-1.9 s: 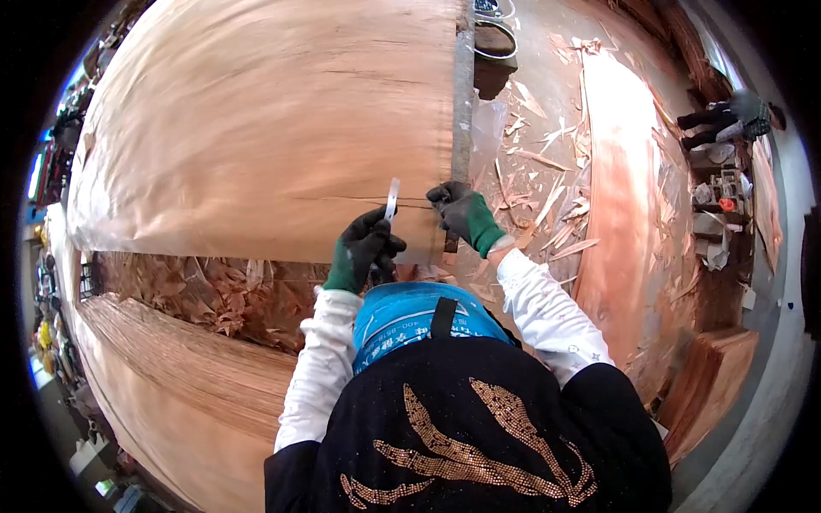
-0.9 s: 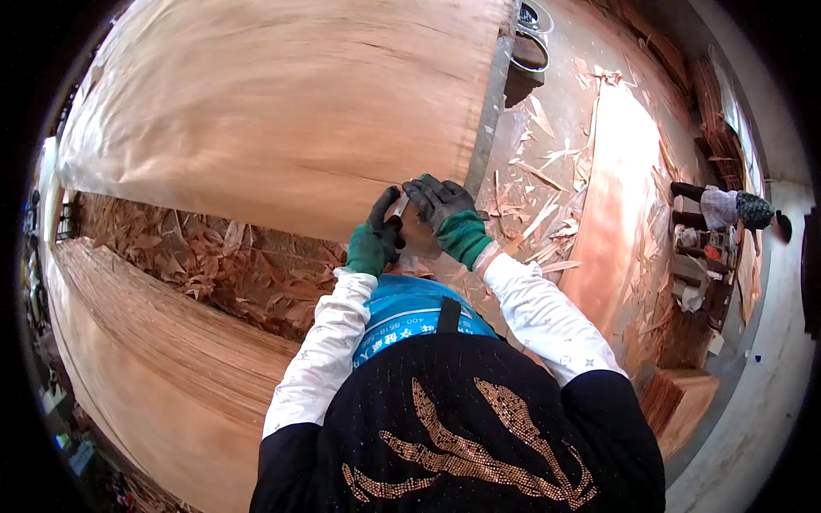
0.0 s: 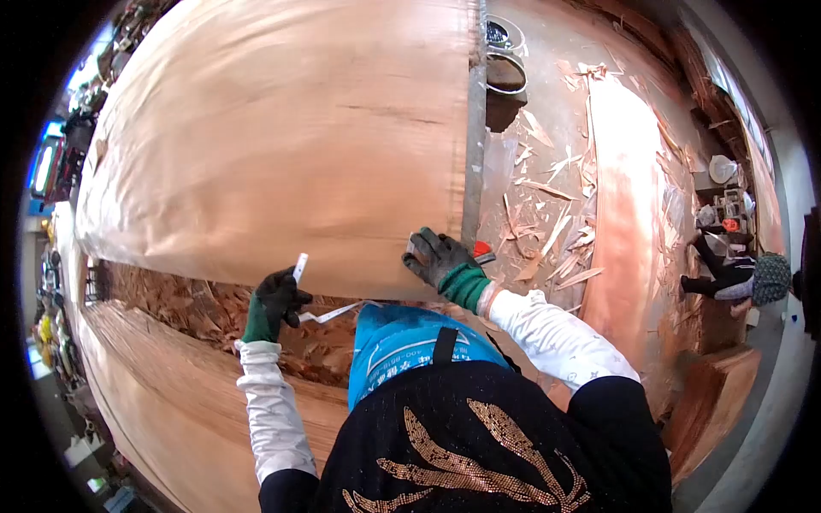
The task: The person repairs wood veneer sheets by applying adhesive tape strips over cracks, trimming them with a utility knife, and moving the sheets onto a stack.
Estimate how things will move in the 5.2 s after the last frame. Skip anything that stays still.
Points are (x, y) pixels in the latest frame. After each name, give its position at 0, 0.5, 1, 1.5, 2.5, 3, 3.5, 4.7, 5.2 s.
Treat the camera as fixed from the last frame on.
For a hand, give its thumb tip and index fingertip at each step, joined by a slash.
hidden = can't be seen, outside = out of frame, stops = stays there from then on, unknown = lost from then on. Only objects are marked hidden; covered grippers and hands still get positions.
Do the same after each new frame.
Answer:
white perforated tape strip: (303, 295) (325, 165) (330, 167) (271, 169) (384, 103) (381, 117) (292, 82) (73, 403) (189, 330)
utility knife: (457, 212) (434, 164) (412, 121) (414, 130) (443, 104) (457, 92) (458, 95) (302, 164) (179, 177)
left hand: (296, 280)/(300, 272) (339, 104)/(348, 102) (339, 116)/(337, 111) (286, 125)/(287, 126) (389, 63)/(388, 68) (390, 79)/(379, 82) (270, 65)/(279, 69) (72, 408)/(67, 383) (44, 315)/(54, 306)
right hand: (425, 270)/(410, 256) (415, 153)/(398, 133) (365, 116)/(354, 98) (361, 123)/(356, 112) (432, 121)/(419, 107) (406, 90)/(398, 79) (403, 92)/(400, 89) (285, 144)/(287, 144) (115, 199)/(116, 189)

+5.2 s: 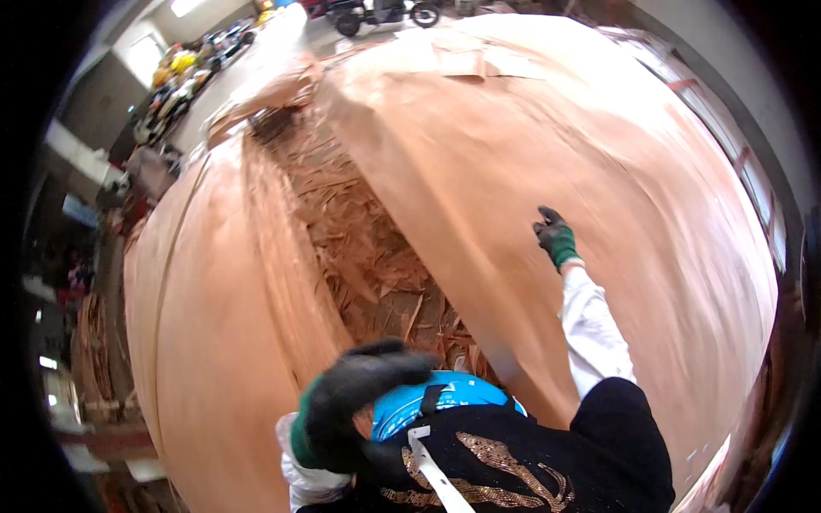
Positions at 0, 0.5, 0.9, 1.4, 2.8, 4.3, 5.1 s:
utility knife: (623, 356) (538, 216) (498, 154) (451, 96) hidden hidden hidden
square veneer piece: (462, 60) (462, 60) (462, 60) (462, 60) (381, 87) (403, 118) (389, 109)
rippled veneer piece: (516, 64) (516, 64) (516, 64) (516, 64) (516, 64) (516, 64) (432, 86)
left hand: (416, 443)/(405, 360) (286, 160)/(290, 152) (329, 137)/(333, 135) (373, 74)/(382, 67) (376, 73)/(383, 67) (382, 70)/(386, 68) (424, 70)/(423, 68)
right hand: (538, 226)/(543, 211) (534, 221)/(544, 206) (512, 255)/(522, 237) (444, 97)/(456, 90) (389, 85)/(397, 81) (436, 99)/(448, 100) (390, 101)/(401, 97)

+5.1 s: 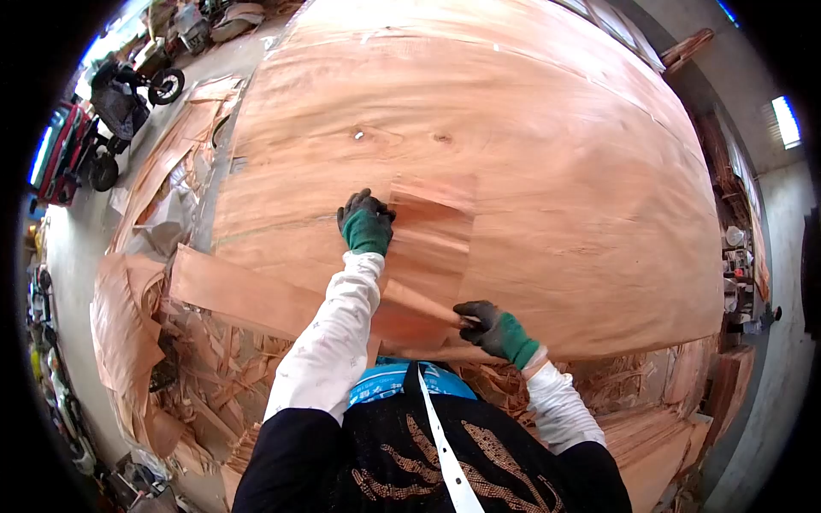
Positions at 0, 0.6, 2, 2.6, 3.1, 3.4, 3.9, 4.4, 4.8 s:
utility knife: hidden hidden hidden (245, 142) (265, 143) (267, 145) (252, 150) (277, 147) (297, 145)
square veneer piece: (417, 314) (380, 317) (247, 247) stops
rippled veneer piece: (430, 231) (379, 235) (222, 174) stops
left hand: (391, 211)/(379, 205) (330, 239)/(331, 228) (220, 180)/(209, 170) (227, 170)/(228, 155) (232, 174)/(233, 155) (232, 175)/(234, 162) (228, 174)/(231, 157) (222, 180)/(233, 156) (225, 183)/(234, 157)
right hand: (465, 330)/(461, 307) (392, 189)/(373, 172) (249, 147)/(250, 137) (247, 141)/(250, 130) (235, 149)/(235, 143) (237, 155)/(236, 151) (261, 162)/(253, 156) (225, 189)/(219, 188) (264, 170)/(262, 174)

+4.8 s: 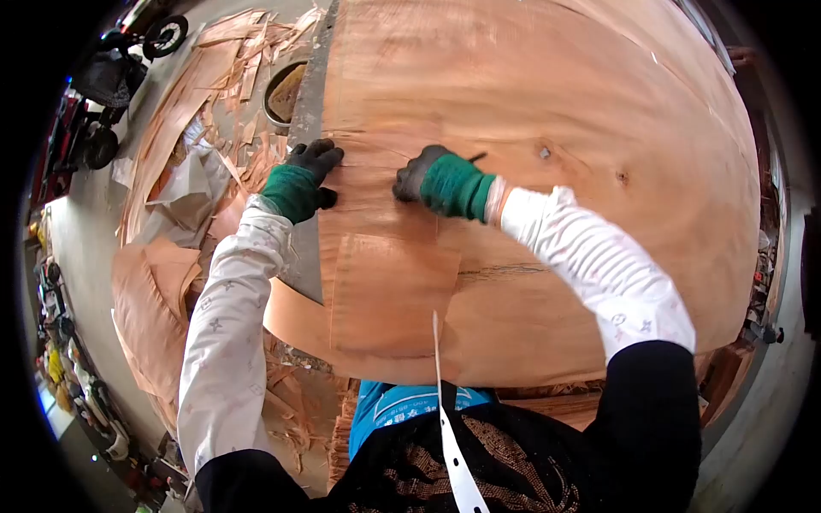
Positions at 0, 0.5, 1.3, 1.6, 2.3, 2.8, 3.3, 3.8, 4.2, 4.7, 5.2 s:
white perforated tape strip: (450, 442) (450, 442) (450, 442) (450, 442) (450, 442) (450, 442) (450, 442) (415, 377) (370, 224) (373, 252) (337, 146)
utility knife: (472, 159) (473, 235) (467, 359) (464, 297) (450, 136) (550, 138) (519, 204) (516, 205) (514, 208) (510, 221) (510, 222)
square veneer piece: (391, 292) (391, 292) (385, 308) (517, 158) outside stops
rippled veneer piece: (378, 199) (378, 199) (374, 244) (460, 165) (493, 18) stops
left hand: (327, 198)/(339, 153) (327, 199)/(339, 153) (327, 197)/(336, 152) (327, 201)/(338, 154) (313, 184)/(337, 154) (320, 186)/(338, 153) (313, 180)/(339, 153) (450, 454)/(460, 412) (420, 191)/(418, 180) (427, 198)/(415, 174) (332, 168)/(333, 156)
right hand: (414, 191)/(407, 194) (389, 289)/(393, 246) (402, 357)/(401, 341) (591, 146)/(600, 137) (453, 139)/(448, 125) (480, 107)/(477, 98) (466, 208)/(438, 179) (451, 198)/(440, 183) (451, 201)/(444, 188) (439, 201)/(435, 184) (442, 203)/(430, 180)

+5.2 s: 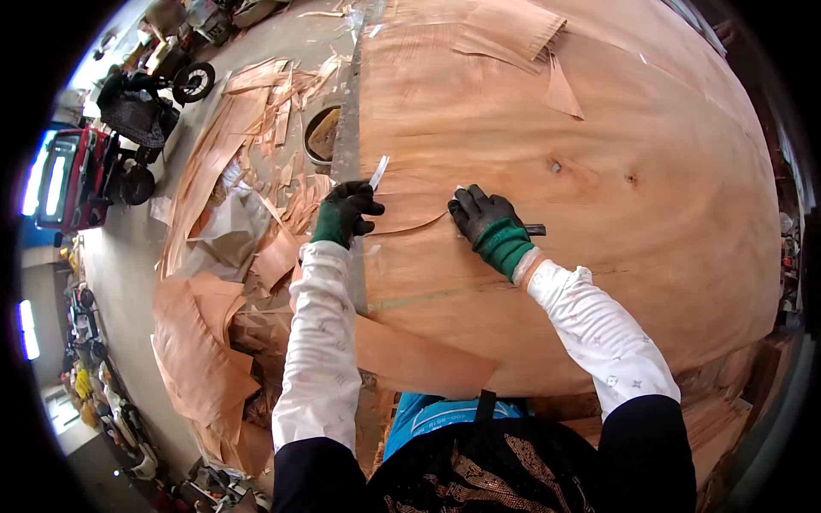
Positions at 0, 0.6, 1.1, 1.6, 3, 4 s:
white perforated tape strip: (375, 180) (339, 236) (379, 233) hidden (631, 434) (631, 434)
utility knife: (531, 231) (453, 191) (457, 218) (460, 246) hidden (673, 361)
triangular veneer offcut: (561, 92) (561, 92) (561, 92) (561, 92) (564, 85) (625, 330)
left hand: (374, 195)/(373, 185) (331, 213)/(328, 209) (367, 243)/(372, 240) (373, 258)/(371, 255) (604, 419)/(589, 369) (629, 310)/(621, 293)
right hand: (470, 221)/(457, 202) (393, 193)/(381, 175) (401, 215)/(372, 191) (393, 255)/(379, 239) (576, 109)/(579, 108) (666, 331)/(654, 323)

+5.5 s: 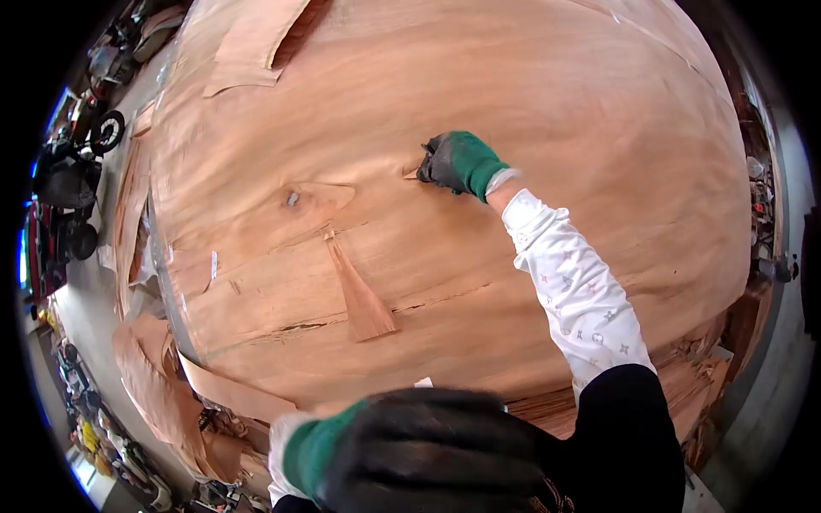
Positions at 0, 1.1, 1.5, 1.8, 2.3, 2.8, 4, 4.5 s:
white perforated tape strip: (423, 383) (397, 238) (327, 204) (380, 392) outside (491, 510) stops
utility knife: hidden (504, 207) (502, 208) (494, 244) (470, 330) (430, 443) hidden hidden
triangular veneer offcut: (363, 301) (363, 301) (363, 301) (363, 301) (314, 455) outside (257, 473) (250, 441)
left hand: (470, 456)/(486, 408) (416, 187)/(407, 185) (306, 265)/(316, 250) outside outside (271, 455)/(230, 411) (300, 348)/(294, 330) (297, 330)/(299, 310)
right hand: (413, 173)/(434, 167) (429, 196)/(421, 179) (428, 197)/(411, 174) (390, 279)/(378, 240) (372, 349)/(365, 332) (352, 424)/(339, 406) (344, 347)/(357, 347) (346, 326)/(360, 325)

